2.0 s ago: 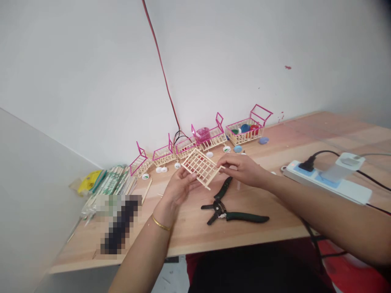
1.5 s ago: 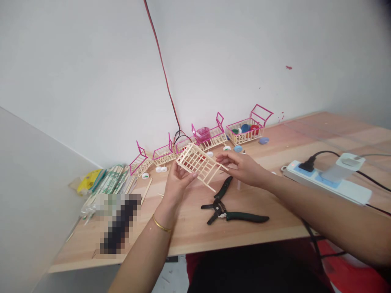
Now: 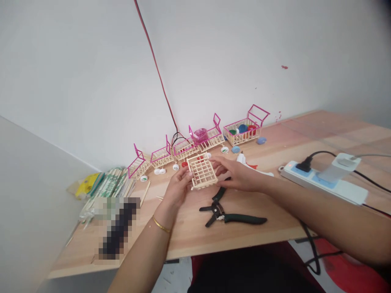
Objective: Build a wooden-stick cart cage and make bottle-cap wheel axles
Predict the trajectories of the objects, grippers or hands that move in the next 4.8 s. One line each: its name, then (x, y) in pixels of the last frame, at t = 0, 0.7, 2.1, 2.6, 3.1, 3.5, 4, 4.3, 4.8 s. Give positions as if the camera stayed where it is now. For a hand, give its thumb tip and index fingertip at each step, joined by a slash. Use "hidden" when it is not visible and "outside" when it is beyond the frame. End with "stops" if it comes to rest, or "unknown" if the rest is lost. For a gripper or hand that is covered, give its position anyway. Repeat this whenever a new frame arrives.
left hand: (195, 173)/(195, 167) (194, 172)/(197, 169) (186, 172)/(188, 169) (186, 170)/(188, 167) (187, 171)/(189, 169) (187, 172)/(190, 169) (184, 170)/(189, 167) (188, 173)/(190, 169) (199, 181)/(197, 172)
right hand: (219, 184)/(208, 160) (217, 179)/(206, 164) (217, 177)/(210, 163) (218, 177)/(212, 163) (218, 176)/(212, 163) (217, 177)/(212, 167) (217, 177)/(212, 167) (218, 173)/(214, 168) (215, 173)/(211, 170)

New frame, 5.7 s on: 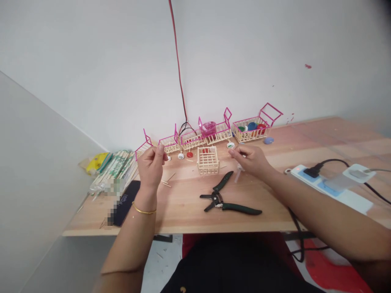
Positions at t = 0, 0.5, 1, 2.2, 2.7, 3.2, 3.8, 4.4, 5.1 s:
long wooden stick: hidden hidden hidden (170, 168) (171, 169) (172, 163) (193, 161) stops
left hand: (162, 145)/(166, 157) (169, 181)/(169, 178) (150, 175)/(150, 177) (171, 167)/(173, 168) (170, 169)/(170, 173) (180, 160)/(183, 160) (194, 162)/(199, 161) (199, 164)/(203, 162) (194, 163)/(197, 161)
right hand: (230, 151)/(236, 160) (229, 152)/(234, 160) (236, 144)/(238, 153) (230, 151)/(234, 159) (228, 154)/(232, 160) (229, 153)/(232, 158) (224, 162)/(222, 161) stops

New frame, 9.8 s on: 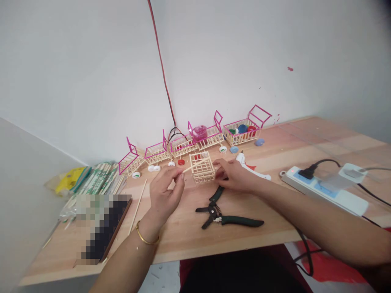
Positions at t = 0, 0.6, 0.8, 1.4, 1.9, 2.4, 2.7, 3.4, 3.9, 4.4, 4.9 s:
wooden-stick cart cage: (202, 167) (193, 171) stops
black wire cutters with dark green handles: (216, 213) (216, 213) (216, 213) (216, 221) (245, 176) (213, 183) (210, 188) (211, 190) (211, 206) (212, 203) (213, 202)
long wooden stick: (184, 172) (216, 199) (215, 193) (211, 189) (188, 178) (192, 180) (199, 186) (202, 187) (203, 210) stops
left hand: (182, 176)/(185, 173) (210, 201)/(216, 199) (212, 194)/(216, 197) (211, 190)/(214, 191) (187, 182)/(188, 179) (192, 183)/(189, 183) (199, 187)/(189, 182) (203, 189)/(192, 182) (207, 223)/(219, 198) (209, 217)/(220, 193) (209, 217)/(216, 190)
right hand: (219, 182)/(211, 168) (231, 163)/(231, 165) (231, 201)/(223, 189) (238, 229)/(217, 206) (245, 207)/(220, 180) (228, 196)/(207, 171) (226, 202)/(206, 176) (226, 201)/(207, 179) (231, 210)/(205, 198) (221, 211)/(201, 202) (225, 211)/(199, 199)

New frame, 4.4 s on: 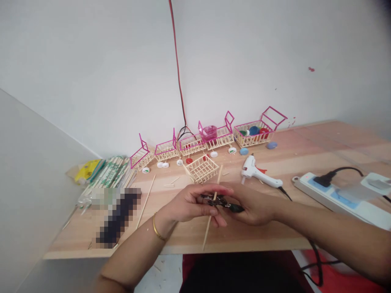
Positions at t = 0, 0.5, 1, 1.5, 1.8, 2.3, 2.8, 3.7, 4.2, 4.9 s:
long wooden stick: (213, 207) (212, 209) (212, 210) (213, 207) (213, 206) (213, 207) (211, 205) (209, 205) (207, 212) (189, 206)
left hand: (218, 214)/(229, 192) (218, 213)/(225, 189) (217, 211)/(225, 187) (215, 210)/(226, 186) (214, 210)/(226, 187) (214, 210)/(225, 186) (212, 206)/(223, 181) (214, 207)/(226, 185) (212, 209)/(223, 184) (196, 196)/(203, 172)
right hand: (229, 210)/(210, 200) (233, 210)/(208, 197) (232, 208)/(208, 196) (232, 210)/(211, 200) (229, 211)/(209, 200) (228, 211)/(212, 204) (230, 209)/(209, 193) (228, 210)/(210, 198) (228, 210)/(209, 194) (234, 209)/(209, 190)

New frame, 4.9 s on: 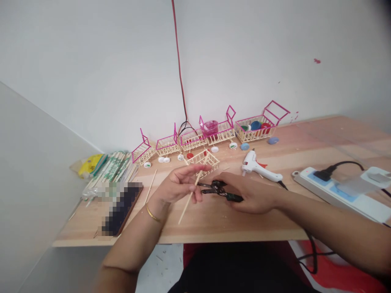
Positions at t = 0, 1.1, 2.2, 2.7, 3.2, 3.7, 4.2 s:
wooden-stick cart cage: (203, 162) (203, 162) (203, 162) (203, 162) (203, 162) (203, 162) (211, 168)
black wire cutters with dark green handles: (218, 188) (218, 201) stops
long wooden stick: (190, 198) (208, 178) hidden (174, 157) (178, 156) (189, 166) (200, 172)
short cut wooden stick: hidden hidden hidden (220, 172) (225, 172) (232, 155) hidden
left hand: (197, 189)/(204, 166) (210, 180)/(213, 179) (213, 179)/(216, 183) (175, 159)/(174, 158) (179, 161)/(180, 152) (192, 167)/(190, 163) (200, 171)/(198, 170)
right hand: (234, 201)/(210, 183) (227, 181)/(218, 172) (218, 184)/(219, 187) (223, 174)/(219, 176) (225, 168)/(221, 167) (234, 158)/(224, 153) (221, 185)/(220, 169)

